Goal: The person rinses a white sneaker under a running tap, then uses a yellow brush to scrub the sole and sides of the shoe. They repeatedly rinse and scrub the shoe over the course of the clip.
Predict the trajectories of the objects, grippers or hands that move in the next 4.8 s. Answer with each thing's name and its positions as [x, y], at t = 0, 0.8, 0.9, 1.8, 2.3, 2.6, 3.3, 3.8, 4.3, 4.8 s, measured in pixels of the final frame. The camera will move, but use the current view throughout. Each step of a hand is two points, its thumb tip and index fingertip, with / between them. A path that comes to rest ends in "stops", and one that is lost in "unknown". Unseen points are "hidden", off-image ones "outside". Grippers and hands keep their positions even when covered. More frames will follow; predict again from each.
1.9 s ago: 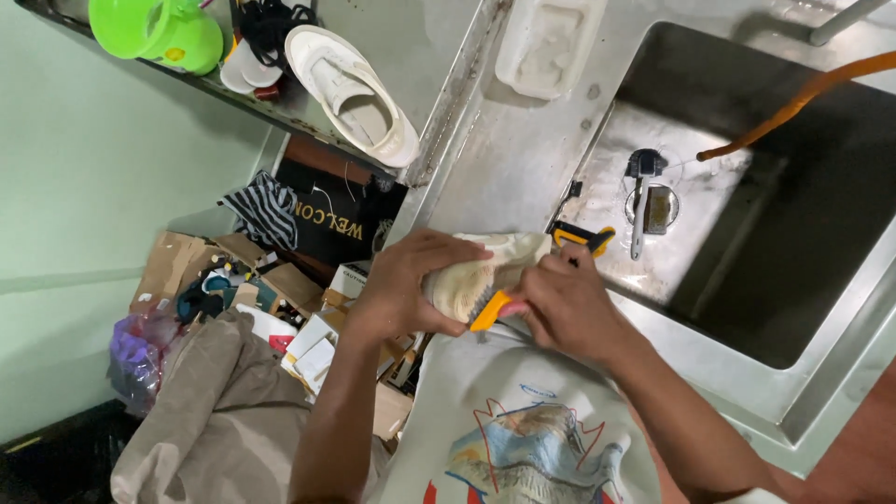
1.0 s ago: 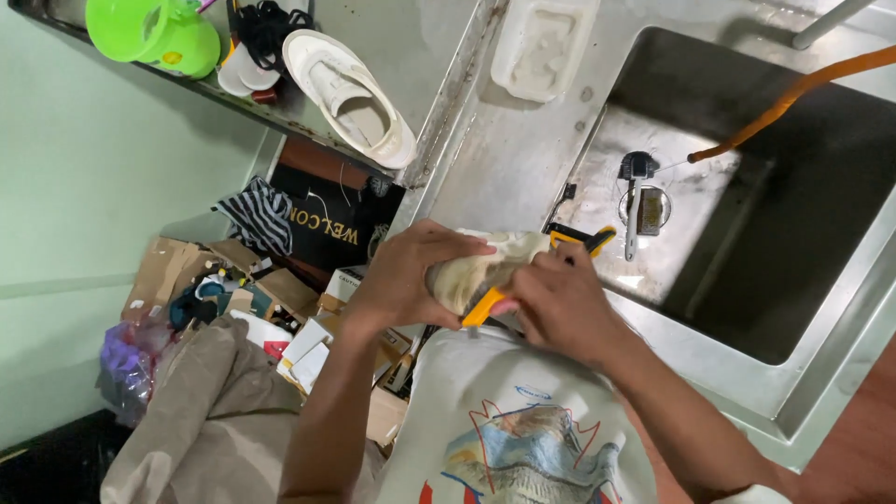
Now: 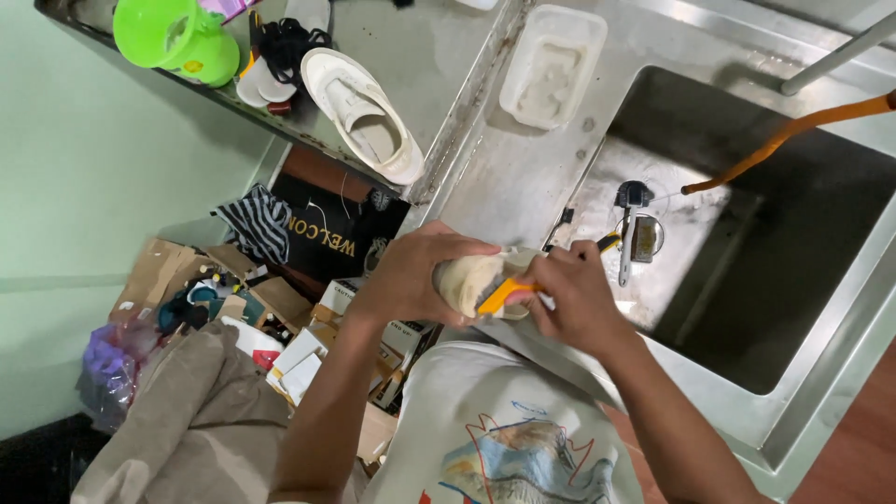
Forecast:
white sneaker with beige sole: [480, 280] [486, 280] [489, 280] [482, 283] [473, 288] [476, 287] [631, 225] [599, 233] [597, 237] [624, 239]
yellow long-handled wire brush: [526, 284] [533, 283] [512, 303] [536, 287] [546, 311] [606, 303] [749, 178] [733, 247] [733, 263] [725, 251]
orange tap hose: [781, 134] [781, 134] [781, 134] [781, 134] [781, 134] [781, 134] [790, 133] [808, 190] [846, 191] [775, 180]
left hand: [475, 329]/[495, 251] [477, 331]/[500, 251] [472, 334]/[499, 256] [462, 333]/[474, 256] [442, 344]/[450, 267] [448, 340]/[452, 267] [610, 262]/[632, 208] [585, 261]/[595, 215] [586, 258]/[591, 218] [594, 272]/[603, 222]
right hand: [510, 297]/[527, 286] [517, 292]/[533, 282] [503, 315]/[518, 306] [513, 297]/[532, 285] [525, 319]/[542, 309] [589, 302]/[604, 297] [710, 170]/[730, 168] [717, 230]/[715, 244] [717, 236]/[707, 246] [711, 232]/[716, 237]

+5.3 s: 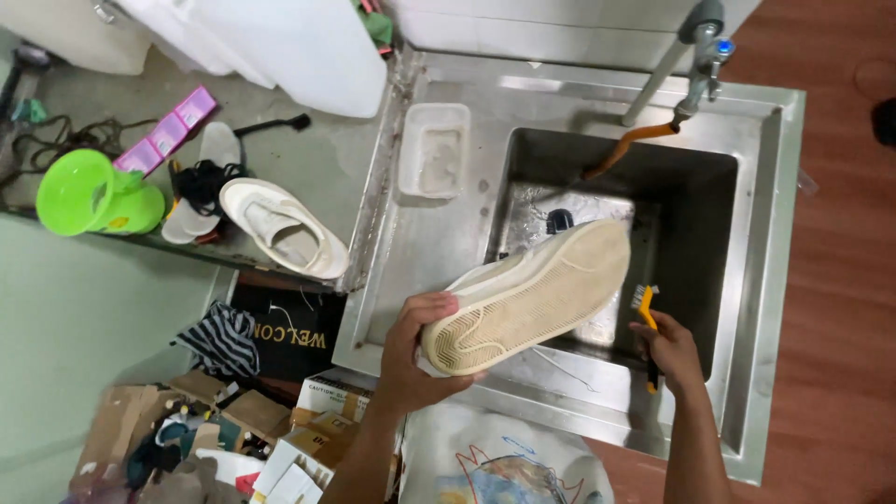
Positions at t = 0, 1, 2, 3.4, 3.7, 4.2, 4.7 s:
white sneaker with beige sole: [528, 297] [534, 355] [428, 319] stops
yellow long-handled wire brush: [650, 326] hidden [558, 367] [453, 397] [452, 391] [440, 372] [442, 365]
left hand: [485, 379]/[454, 311] [471, 457]/[431, 387] [412, 376]/[380, 336] [402, 388]/[389, 339] [406, 392]/[389, 335] [397, 395]/[390, 334] [391, 391]/[390, 329]
right hand: [637, 328]/[641, 317] [627, 351]/[631, 345] [559, 388]/[561, 368] [449, 409]/[460, 394] [450, 399]/[453, 383] [446, 377]/[447, 375] [458, 369]/[450, 367]

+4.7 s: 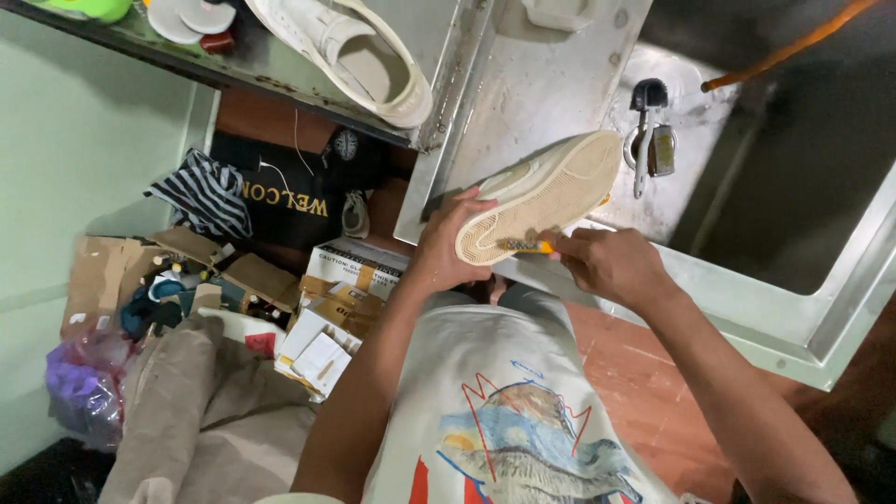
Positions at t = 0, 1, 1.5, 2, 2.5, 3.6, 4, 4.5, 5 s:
white sneaker with beige sole: [540, 197] [544, 199] [540, 199] [543, 200] [545, 200] [544, 199] [545, 197] [617, 211] [884, 175]
yellow long-handled wire brush: [546, 248] [536, 249] [518, 252] [524, 256] [510, 246] [539, 223] [524, 255] [766, 239] outside
left hand: [488, 273]/[494, 199] [492, 275]/[496, 204] [492, 277]/[494, 208] [490, 277]/[496, 211] [495, 278]/[493, 209] [490, 276]/[491, 206] [491, 273]/[493, 202] [536, 306]/[531, 216] [714, 327]/[738, 233]
right hand: [568, 255]/[554, 251] [542, 259]/[530, 235] [523, 264]/[517, 248] [529, 268]/[527, 244] [511, 257]/[513, 233] [552, 241]/[544, 217] [534, 266]/[531, 250] [734, 234]/[726, 229] outside/[886, 218]

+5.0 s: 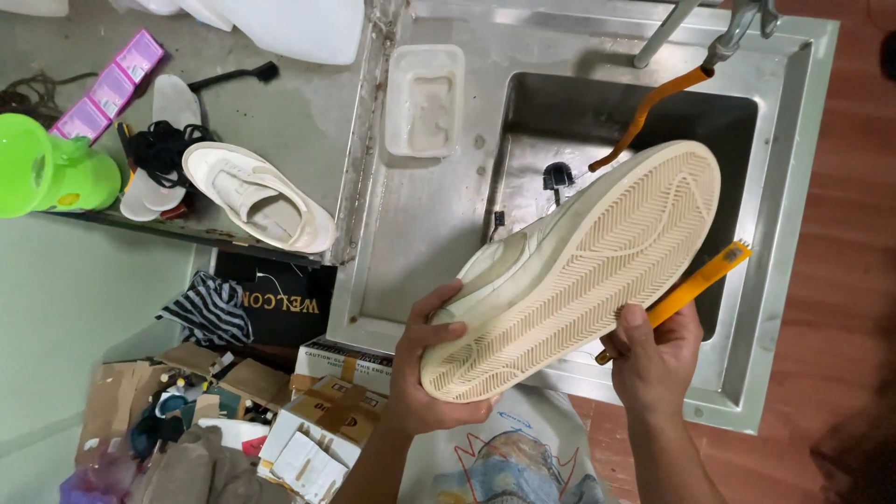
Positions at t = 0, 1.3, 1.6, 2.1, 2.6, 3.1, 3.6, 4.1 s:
white sneaker with beige sole: [571, 272] [514, 265] [551, 266] [500, 267] [501, 254] [533, 247] stops
yellow long-handled wire brush: [678, 298] [668, 288] [702, 335] [690, 414] [658, 400] [634, 400] [645, 368] [620, 369]
left hand: [495, 402]/[459, 332] [495, 403]/[483, 322] [524, 418]/[508, 326] [531, 395]/[492, 330] [516, 366]/[478, 297] [532, 345]/[504, 294] [538, 340]/[508, 288] [539, 335]/[515, 282]
right hand: [634, 306]/[641, 289] [685, 291]/[638, 294] [713, 354]/[714, 326] [690, 429]/[703, 405] [666, 401]/[675, 396] [651, 390]/[641, 391] [649, 362]/[649, 362] [629, 358]/[624, 356]

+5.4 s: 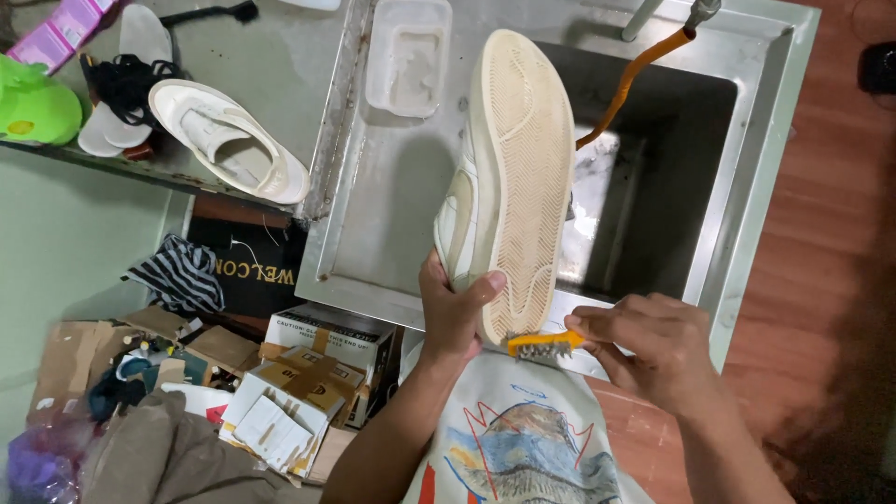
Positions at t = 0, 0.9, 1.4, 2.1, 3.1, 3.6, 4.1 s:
white sneaker with beige sole: [511, 189] [529, 204] [509, 182] [474, 173] [463, 172] [468, 176] [455, 176]
yellow long-handled wire brush: [571, 339] [561, 346] [577, 332] [563, 327] [537, 336] [534, 337] [543, 323]
left hand: [500, 275]/[482, 226] [520, 267]/[505, 234] [511, 266]/[479, 225] [489, 256]/[456, 222] [473, 254]/[442, 223] [473, 255]/[447, 222] [471, 258]/[437, 223]
right hand: [580, 334]/[571, 322] [576, 358]/[548, 321] [586, 351]/[576, 317] [563, 349]/[566, 319] [537, 365]/[540, 317] [536, 364]/[542, 322] [542, 352]/[548, 304]

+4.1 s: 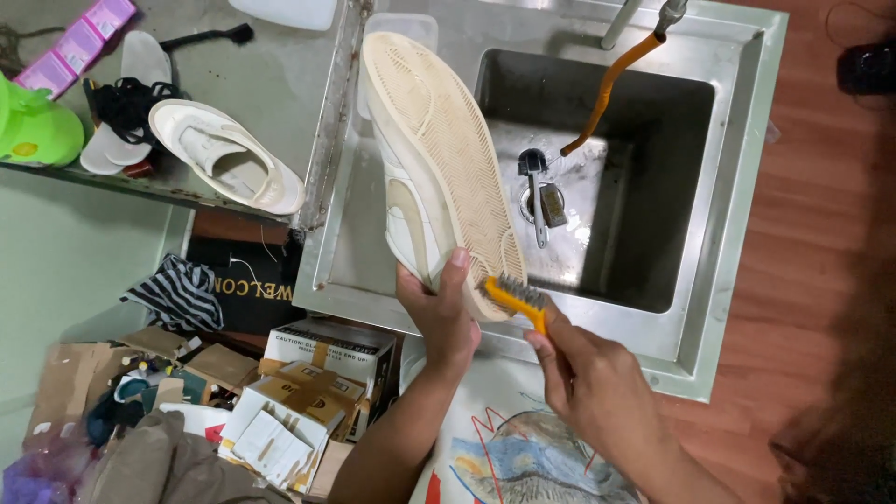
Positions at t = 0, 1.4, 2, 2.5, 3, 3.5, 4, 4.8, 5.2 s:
white sneaker with beige sole: [442, 176] [484, 190] [479, 179] [480, 174] [494, 177] [468, 164] [418, 147] [377, 141] [380, 150]
yellow long-handled wire brush: [533, 315] [540, 316] [539, 301] [544, 297] [548, 284] [527, 276] [460, 266] [387, 311] [385, 305]
left hand: [461, 254]/[427, 223] [481, 269]/[457, 236] [480, 253]/[454, 220] [479, 249]/[452, 210] [479, 247]/[464, 213] [451, 239]/[438, 205] [390, 221]/[385, 192] [338, 202]/[352, 175] [330, 207]/[352, 182]
right hand: [533, 344]/[538, 297] [543, 338]/[543, 290] [545, 335]/[554, 290] [546, 327]/[557, 283] [545, 309]/[558, 264] [525, 308]/[539, 272] [457, 300]/[470, 253] [388, 334]/[391, 278] [393, 327]/[385, 277]

